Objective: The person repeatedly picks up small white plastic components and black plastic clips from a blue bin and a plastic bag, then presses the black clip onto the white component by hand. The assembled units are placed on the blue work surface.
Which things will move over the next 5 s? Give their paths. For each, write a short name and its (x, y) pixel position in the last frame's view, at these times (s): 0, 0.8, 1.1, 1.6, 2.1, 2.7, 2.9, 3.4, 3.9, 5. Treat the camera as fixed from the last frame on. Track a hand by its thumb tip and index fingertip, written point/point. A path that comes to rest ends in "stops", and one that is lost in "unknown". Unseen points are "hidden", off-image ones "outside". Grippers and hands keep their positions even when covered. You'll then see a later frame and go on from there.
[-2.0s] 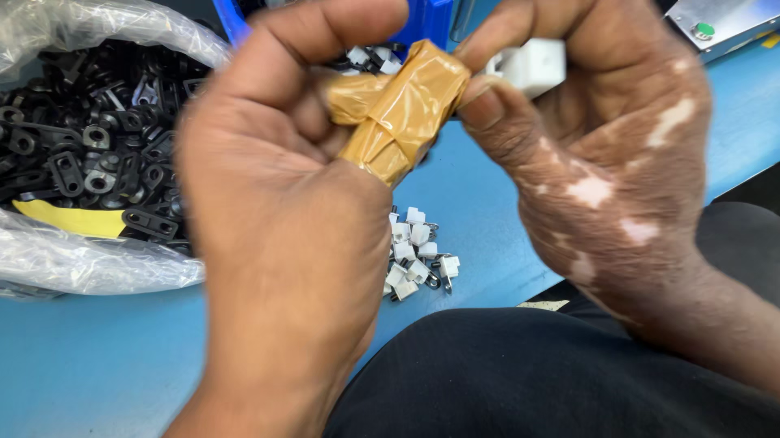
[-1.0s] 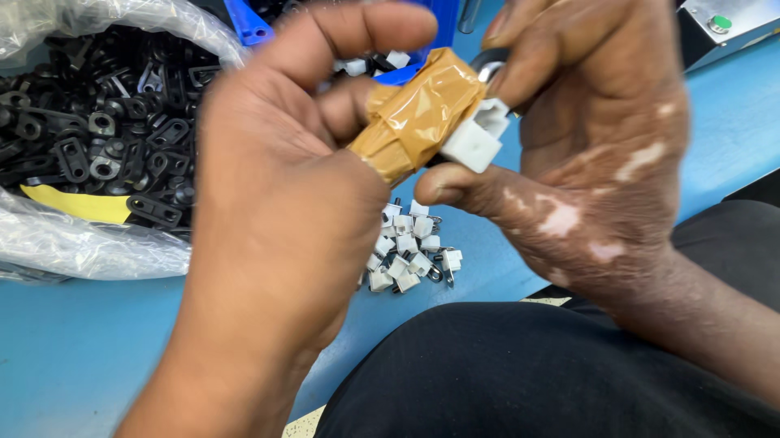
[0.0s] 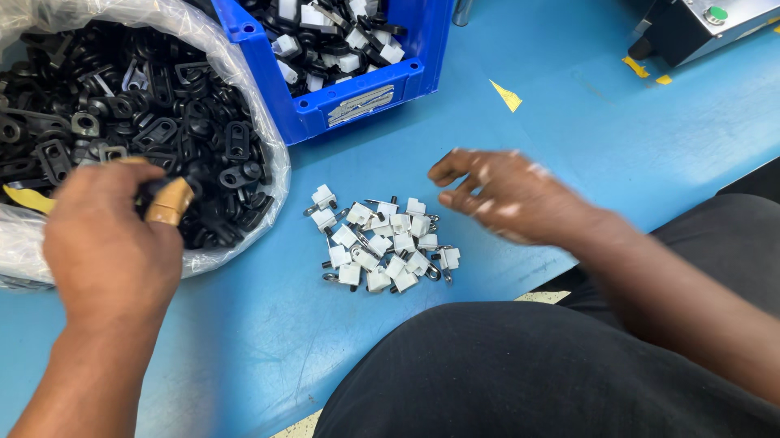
white plastic switch with metal tab: hidden (409, 142) (432, 122) (435, 132) (442, 142) (443, 121) (440, 136) (447, 54) (474, 76) (497, 95)
black oval clip: (156, 191) (389, 169) (405, 152) (395, 141) (385, 140) (424, 163) (385, 132) (436, 100) (436, 156) (431, 88)
left hand: (174, 190)/(159, 174) (345, 162)/(360, 118) (357, 143)/(392, 125) (355, 169)/(390, 154) (358, 153)/(401, 156) (379, 130)/(416, 129) (376, 124)/(417, 139) (424, 119)/(414, 30) (445, 68)/outside (407, 88)/(387, 8)
right hand: (444, 197)/(438, 171) (421, 163)/(419, 121) (436, 151)/(439, 102) (441, 159)/(444, 111) (468, 158)/(455, 114) (468, 140)/(454, 98) (449, 141)/(438, 107) (464, 81)/(451, 45) (456, 129)/(490, 39) (454, 93)/(466, 46)

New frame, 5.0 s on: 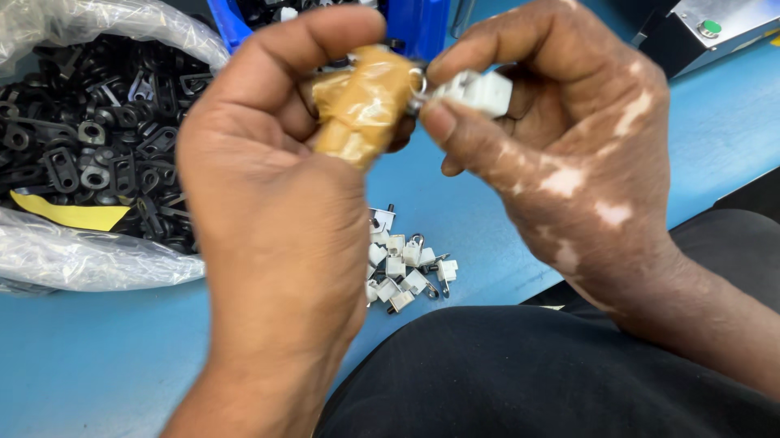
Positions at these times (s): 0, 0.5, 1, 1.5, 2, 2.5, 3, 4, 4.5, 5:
white plastic switch with metal tab: (478, 95) (441, 139) (430, 160) hidden hidden hidden hidden hidden hidden hidden
black oval clip: (416, 90) (437, 99) (411, 154) hidden hidden hidden hidden hidden hidden hidden
white plastic switch with metal tab: (447, 270) (447, 270) (447, 270) (447, 270) (438, 191) (422, 149) hidden hidden hidden hidden
black oval clip: hidden hidden hidden hidden (246, 175) (408, 163) (410, 134) (451, 117) (472, 118) (495, 92)
left hand: (393, 91)/(371, 16) (415, 95)/(397, 52) (380, 157)/(389, 147) (253, 181)/(258, 162) (225, 161)/(232, 156) (378, 154)/(395, 142) (382, 144)/(412, 141) (439, 104)/(433, 85) (455, 84)/(440, 43) (466, 107)/(457, 66)
right hand: (437, 95)/(447, 50) (411, 177)/(452, 92) (407, 230)/(408, 166) (450, 213)/(441, 180) (451, 213)/(451, 192) (440, 168)/(444, 135) (460, 154)/(453, 117) (481, 122)/(497, 90) (494, 104)/(489, 91) (514, 115)/(537, 88)

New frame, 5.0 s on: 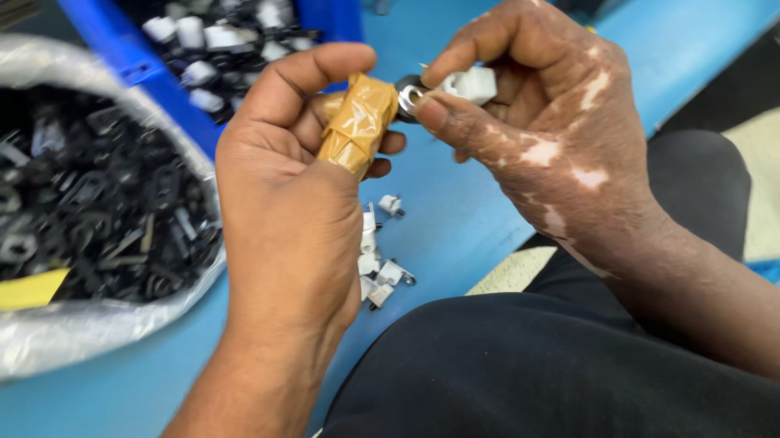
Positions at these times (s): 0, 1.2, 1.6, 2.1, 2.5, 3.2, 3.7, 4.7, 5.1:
white plastic switch with metal tab: (470, 85) outside outside outside hidden hidden hidden hidden hidden
black oval clip: (407, 97) outside outside outside hidden hidden hidden hidden hidden
white plastic switch with metal tab: (390, 204) (390, 204) (390, 204) (390, 204) (390, 204) (516, 92) outside outside outside
black oval clip: hidden hidden hidden hidden hidden hidden (432, 85) outside outside
left hand: (379, 121)/(361, 77) outside outside (623, 15)/outside (325, 75)/(315, 44) (238, 121)/(206, 83) (400, 66)/(419, 70) outside outside
right hand: (433, 117)/(450, 84) (560, 30)/outside (581, 18)/outside (677, 10)/outside unknown

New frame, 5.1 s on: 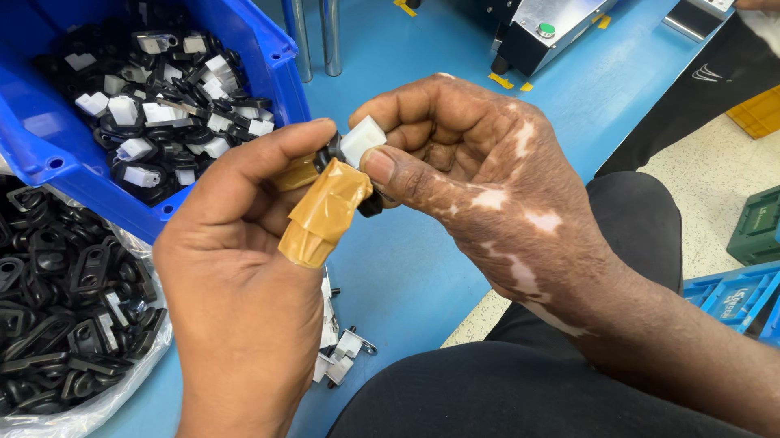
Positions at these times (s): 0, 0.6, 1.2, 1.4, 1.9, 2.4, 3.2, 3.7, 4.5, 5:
white plastic switch with metal tab: (362, 141) (364, 146) (383, 139) (373, 134) (401, 145) (453, 122) (427, 111) (362, 156) (317, 230) (295, 237)
black oval clip: (356, 185) (372, 205) (372, 183) (365, 178) (388, 178) (439, 130) (400, 127) (327, 217) (246, 300) (233, 341)
left hand: (350, 194)/(326, 132) (329, 168)/(326, 145) (338, 213)/(345, 129) (348, 182)/(328, 125) (371, 135)/(362, 116) (411, 113)/(420, 129) (355, 127)/(375, 122) (298, 180)/(294, 135) (187, 300)/(170, 243) (163, 318)/(135, 248)
right hand: (368, 166)/(360, 137) (378, 178)/(367, 143) (386, 159)/(372, 151) (385, 175)/(375, 121) (394, 175)/(395, 108) (450, 152)/(476, 94) (431, 150)/(458, 93) (336, 214)/(366, 149) (278, 325)/(301, 251) (244, 325)/(258, 269)

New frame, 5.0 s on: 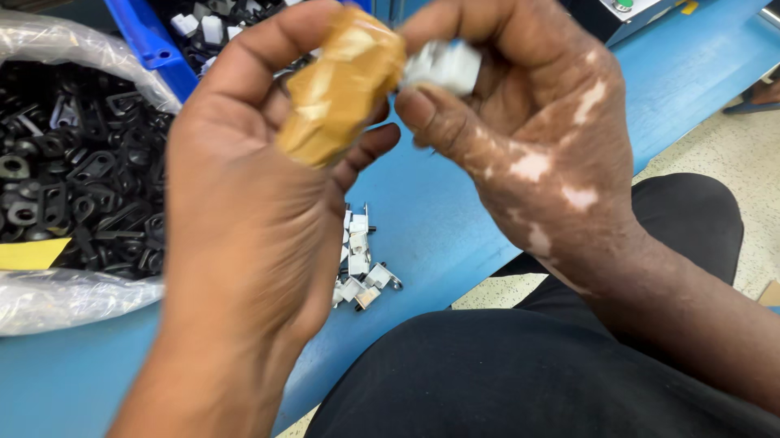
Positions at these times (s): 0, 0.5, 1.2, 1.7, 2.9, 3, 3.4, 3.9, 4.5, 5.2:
white plastic switch with metal tab: (442, 68) (410, 139) (425, 177) (411, 215) hidden hidden hidden hidden hidden hidden
black oval clip: (402, 116) (382, 151) (408, 155) (396, 199) hidden hidden hidden hidden hidden hidden
white plastic switch with metal tab: hidden hidden hidden hidden (409, 216) (401, 204) (388, 151) (366, 129) (380, 92) (459, 92)
black oval clip: hidden hidden hidden hidden (313, 257) (334, 245) (366, 174) (322, 130) (365, 139) (404, 115)
left hand: (356, 74)/(334, 15) (370, 86)/outside (368, 162)/(389, 129) (367, 245)/(359, 197) (295, 248)/(304, 241) (318, 250)/(323, 234) (341, 193)/(334, 158) (302, 135)/(338, 135) (341, 132)/(326, 86) (362, 97)/(332, 37)
right hand: (409, 110)/(420, 72) (397, 175)/(426, 97) (398, 243)/(446, 136) (399, 276)/(409, 217) (389, 238)/(399, 216) (386, 223)/(393, 200) (404, 179)/(390, 129) (385, 145)/(373, 98) (390, 127)/(397, 66) (425, 124)/(461, 60)

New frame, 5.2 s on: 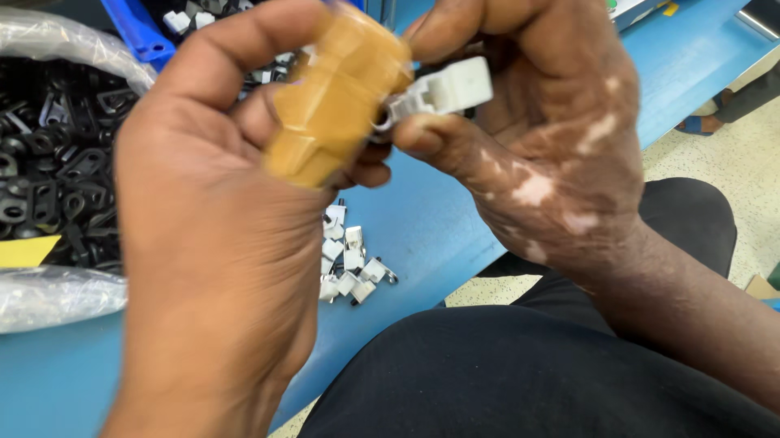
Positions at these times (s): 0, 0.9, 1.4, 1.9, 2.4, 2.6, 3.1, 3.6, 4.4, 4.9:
white plastic switch with metal tab: (451, 89) (378, 146) (395, 164) hidden hidden hidden hidden hidden hidden hidden
black oval clip: (396, 112) (342, 164) (356, 152) hidden hidden hidden hidden hidden hidden hidden
white plastic switch with metal tab: hidden hidden hidden (297, 237) (327, 234) (351, 215) (463, 272) (446, 330) (372, 162) (380, 178)
black oval clip: hidden hidden hidden hidden (76, 226) (54, 226) (267, 249) (329, 243) (354, 202) (360, 215)
left hand: (353, 93)/(322, 32) (312, 178)/(286, 86) (315, 185)/(287, 92) (177, 250)/(175, 214) (97, 228)/(54, 213) (96, 247)/(54, 197) (239, 267)/(251, 246) (278, 256)/(290, 217) (346, 247)/(303, 155) (325, 195)/(295, 152)
right hand: (416, 121)/(452, 57) (366, 201)/(392, 137) (362, 234)/(406, 145) (382, 117)/(373, 69) (327, 251)/(312, 223) (347, 231)/(338, 203) (478, 268)/(458, 242) (466, 318)/(424, 273) (399, 196)/(370, 127) (393, 209)/(387, 122)

